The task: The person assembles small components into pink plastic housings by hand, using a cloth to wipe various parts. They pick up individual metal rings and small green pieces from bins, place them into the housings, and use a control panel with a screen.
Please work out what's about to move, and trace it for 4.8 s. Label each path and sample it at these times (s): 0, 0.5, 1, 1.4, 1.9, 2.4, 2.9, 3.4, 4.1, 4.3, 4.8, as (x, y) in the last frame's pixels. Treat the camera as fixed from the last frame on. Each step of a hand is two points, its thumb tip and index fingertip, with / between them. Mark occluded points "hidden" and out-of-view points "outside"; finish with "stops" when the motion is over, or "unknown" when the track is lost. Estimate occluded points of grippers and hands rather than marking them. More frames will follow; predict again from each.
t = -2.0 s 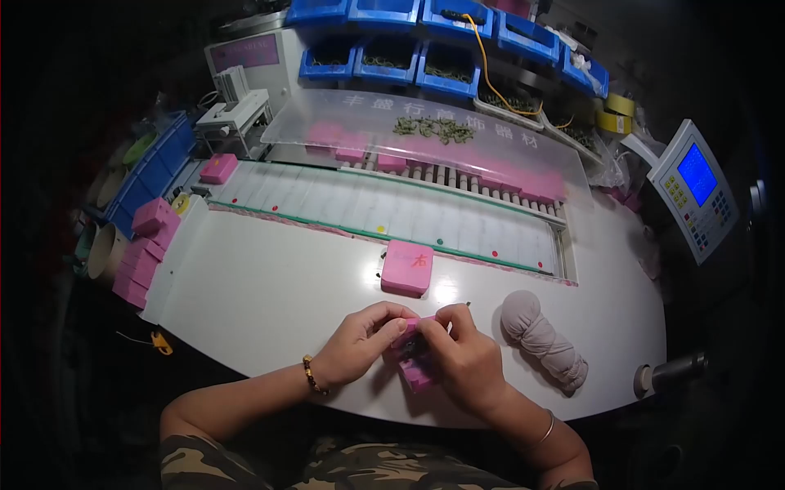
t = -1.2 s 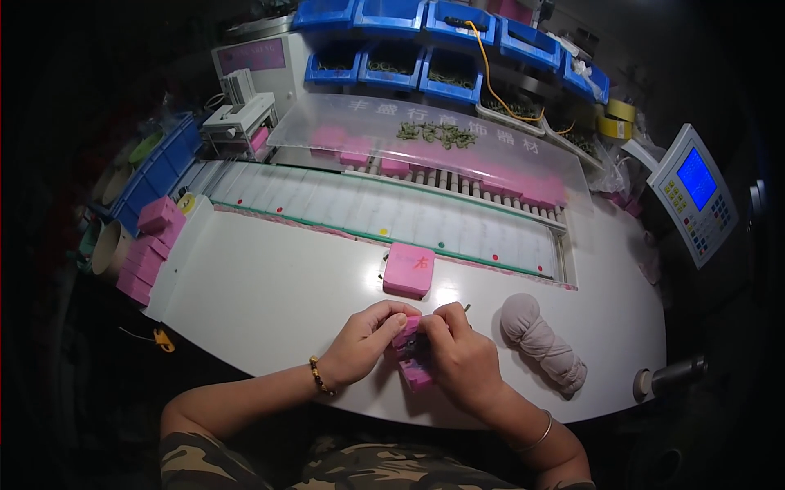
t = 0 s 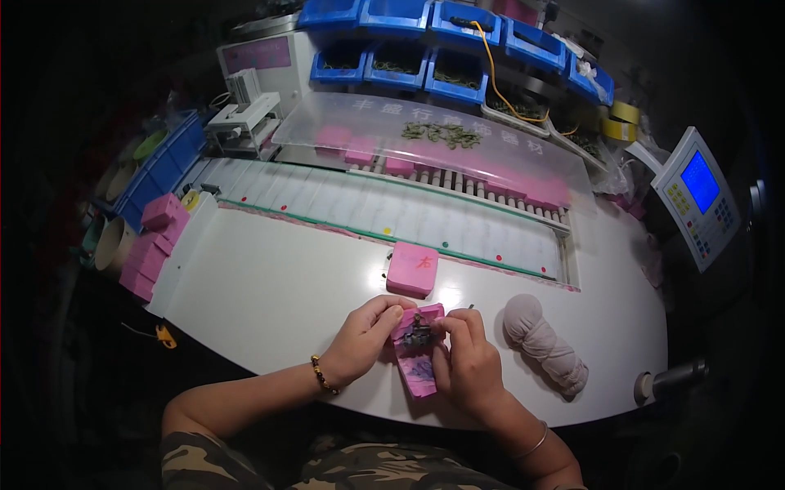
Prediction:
dark green wax ring cluster: (418, 333) (413, 335) (412, 341) (417, 339) (416, 344) (484, 277) (459, 287) (464, 288) (447, 293) (455, 285) (458, 292)
left hand: (399, 309)/(414, 310) (400, 310)/(414, 309) (401, 311)/(413, 309) (402, 309)/(415, 310) (400, 304)/(414, 305) (416, 325)/(418, 312) (447, 290)/(446, 273) (466, 280)/(465, 280) (457, 292)/(463, 283) (457, 289)/(467, 277) (460, 298)/(466, 278)
right hand: (441, 346)/(440, 325) (431, 336)/(422, 314) (428, 335)/(423, 321) (433, 342)/(430, 325) (427, 346)/(429, 334) (499, 274)/(494, 269) (475, 277)/(467, 276) (482, 280)/(481, 270) (487, 290)/(484, 306) (483, 282)/(480, 297) (474, 290)/(473, 293)

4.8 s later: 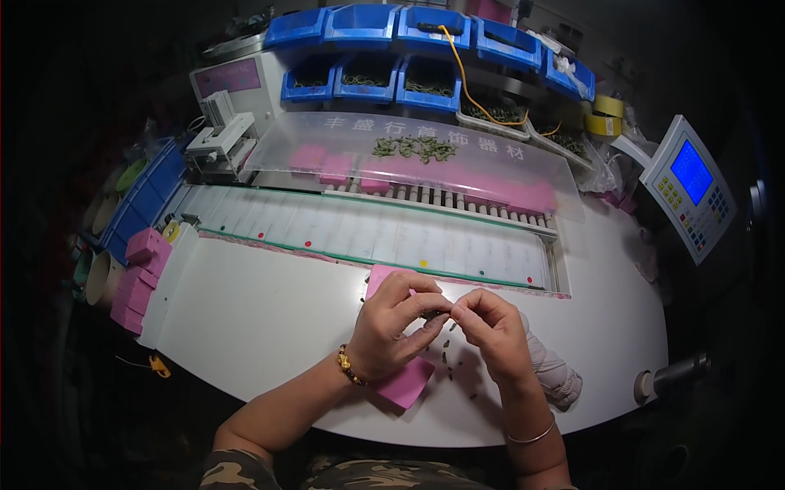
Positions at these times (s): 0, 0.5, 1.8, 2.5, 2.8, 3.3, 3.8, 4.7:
pink rubber mold with purple-blue cavity: (404, 381) (404, 381) (407, 379) (408, 367) (408, 360) (417, 371) (413, 386) (414, 373)
grey bundled cloth pouch: (546, 366) (546, 366) (546, 366) (546, 366) (546, 366) (546, 366) (546, 366) (527, 364)
dark green wax ring cluster: (437, 314) (460, 285) hidden hidden hidden hidden hidden hidden
left hand: (440, 320)/(444, 300) (439, 312)/(433, 274) (430, 406)/(415, 371) (367, 338)/(370, 335) (354, 311)/(385, 302) (389, 325)/(387, 306) (414, 378)/(416, 339) (410, 428)/(401, 322)
right hand: (454, 311)/(453, 313) (474, 293)/(474, 295) (507, 359)/(513, 338) (420, 398)/(435, 336) (445, 400)/(436, 349) (430, 404)/(445, 345) (404, 418)/(423, 364) (527, 375)/(520, 330)

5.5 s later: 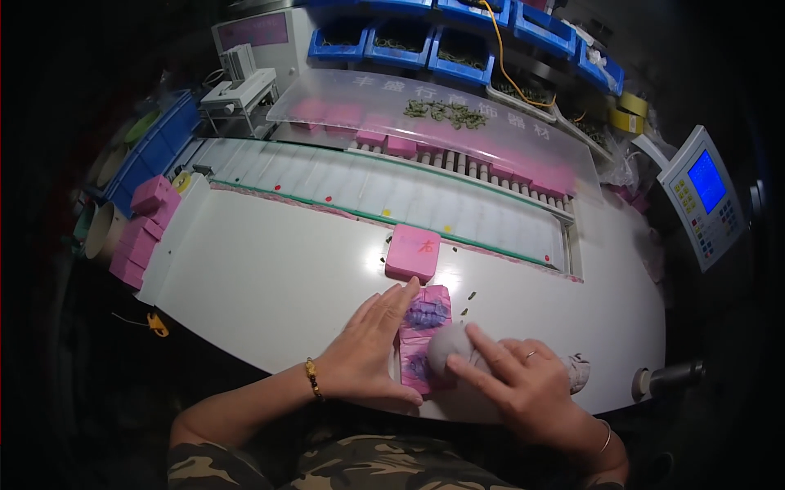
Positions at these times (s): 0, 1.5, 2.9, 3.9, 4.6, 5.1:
pink rubber mold with purple-blue cavity: (424, 337) (444, 325) (450, 360) (321, 188) (241, 143) (241, 143)
pink rubber mold with red mark and turquoise cavity: (412, 252) (412, 252) (412, 252) (412, 252) (421, 259) (434, 326)
grey bundled cloth pouch: (500, 363) (547, 341) stops
left hand: (417, 396)/(411, 280) (419, 341)/(414, 315) (437, 362)/(433, 334) (359, 215)/(336, 186) (382, 213)/(363, 172) (424, 343)/(432, 313)
right hand: (490, 382)/(455, 357) (446, 345)/(450, 317) (466, 361)/(488, 330) (442, 273)/(456, 233) (431, 284)/(434, 239) (453, 337)/(456, 320)

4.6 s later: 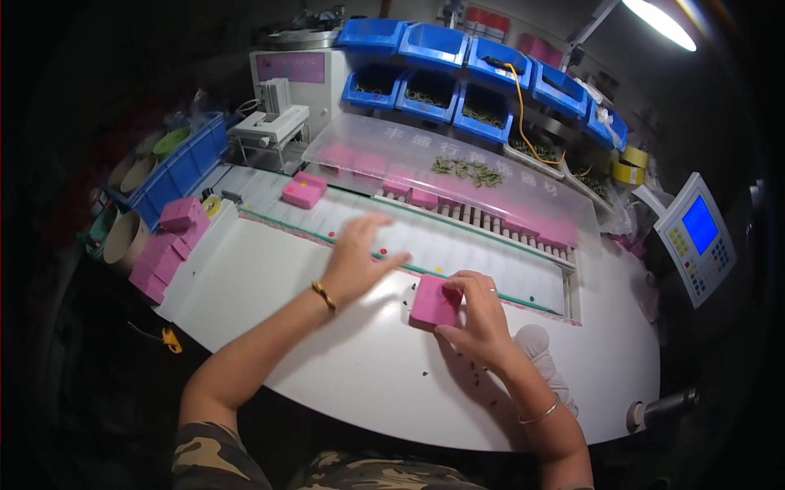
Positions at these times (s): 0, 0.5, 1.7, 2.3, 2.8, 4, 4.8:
pink rubber mold with red mark and turquoise cavity: (435, 303) (447, 362) (427, 367) (430, 366) (432, 360) (434, 379) (434, 379)
dark green wax ring cluster: hidden hidden (427, 364) (424, 362) (437, 365) (465, 311) (463, 321)
left hand: (401, 259)/(385, 219) (437, 378)/(445, 351) (416, 340)/(424, 339) (415, 334)/(423, 334) (417, 329)/(413, 320) (472, 322)/(471, 320) (457, 326)/(472, 311)
right hand: (443, 325)/(448, 285) (463, 372)/(467, 357) (442, 364)/(431, 340) (437, 370)/(437, 359) (450, 367)/(453, 357) (482, 323)/(485, 320) (481, 318)/(474, 324)

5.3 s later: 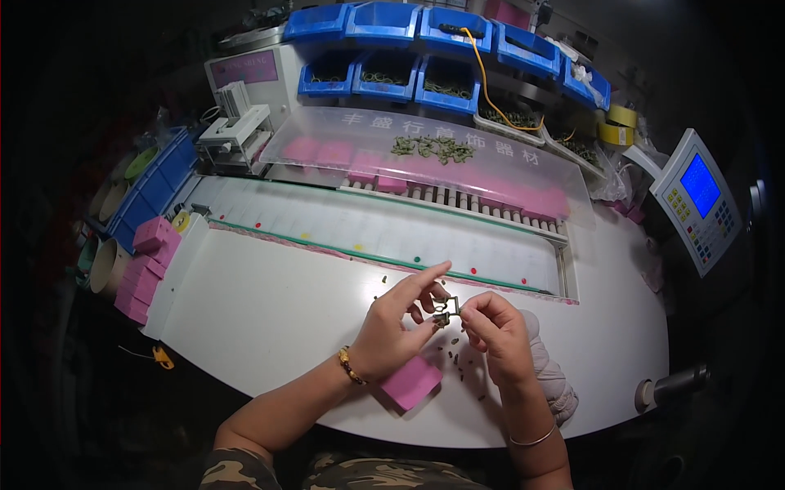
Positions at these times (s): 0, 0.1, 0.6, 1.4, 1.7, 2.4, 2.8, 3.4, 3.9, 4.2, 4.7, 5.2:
pink rubber mold with red mark and turquoise cavity: (411, 381) (411, 381) (411, 381) (418, 372) (414, 372) (412, 377) (416, 376) (414, 375) (414, 373) (412, 373) (414, 376) (415, 365)
grey bundled cloth pouch: (545, 370) (545, 370) (545, 370) (545, 370) (545, 370) (545, 370) (545, 370) (535, 358) (471, 403) (480, 407) (466, 366) (542, 350)
dark green wax ring cluster: (445, 311) (449, 304) (511, 297) hidden hidden hidden hidden hidden hidden hidden hidden hidden
left hand: (435, 321)/(447, 267) (433, 318)/(438, 261) (419, 312)/(421, 274) (433, 370)/(423, 333) (417, 392)/(405, 363) (400, 339)/(399, 330) (408, 423)/(410, 334) (411, 426)/(403, 329) (413, 418)/(403, 325) (414, 416)/(401, 324) (413, 412)/(393, 315) (410, 394)/(393, 324)
right hand: (464, 311)/(462, 315) (465, 309)/(465, 311) (520, 274)/(523, 277) (537, 337)/(536, 323) (452, 407)/(457, 361) (439, 429)/(425, 413) (434, 429)/(424, 415) (526, 372)/(532, 317) (456, 418)/(422, 400) (464, 420)/(429, 402) (446, 380)/(413, 360) (524, 349)/(512, 319)

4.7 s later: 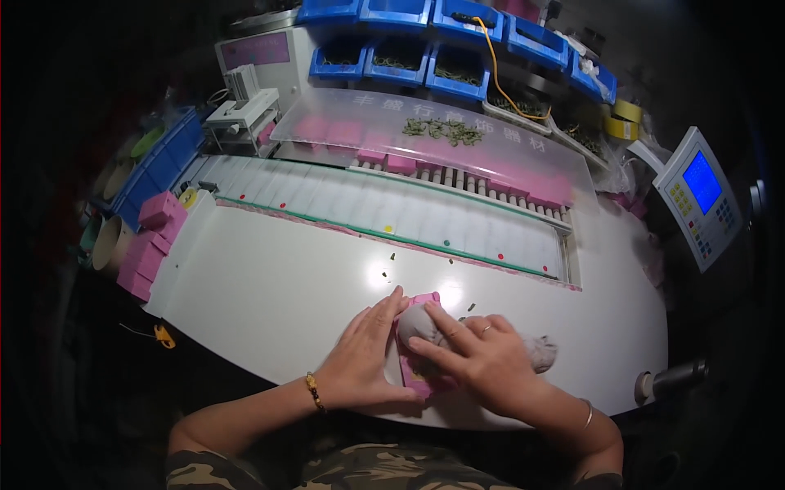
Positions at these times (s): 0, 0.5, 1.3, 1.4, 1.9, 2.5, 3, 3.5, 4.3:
pink rubber mold with red mark and turquoise cavity: (424, 347) (431, 331) (440, 320) (440, 323) (436, 330) (429, 304) (337, 185) (362, 145) (362, 145)
grey bundled cloth pouch: (472, 342) (546, 331) (552, 340) stops
left hand: (417, 390)/(400, 290) (416, 370)/(401, 298) (411, 335)/(404, 318) (411, 336)/(405, 322) (414, 340)/(405, 320) (421, 337)/(403, 315) (354, 212)/(334, 195) (401, 201)/(385, 175) (524, 221)/(516, 184)
right hand: (453, 356)/(420, 334) (529, 329)/(517, 298) (438, 339)/(448, 318) (438, 340)/(449, 320) (439, 342)/(447, 320) (438, 318)/(448, 312) (504, 294)/(500, 278) (572, 282)/(586, 265) (578, 228)/(598, 220)

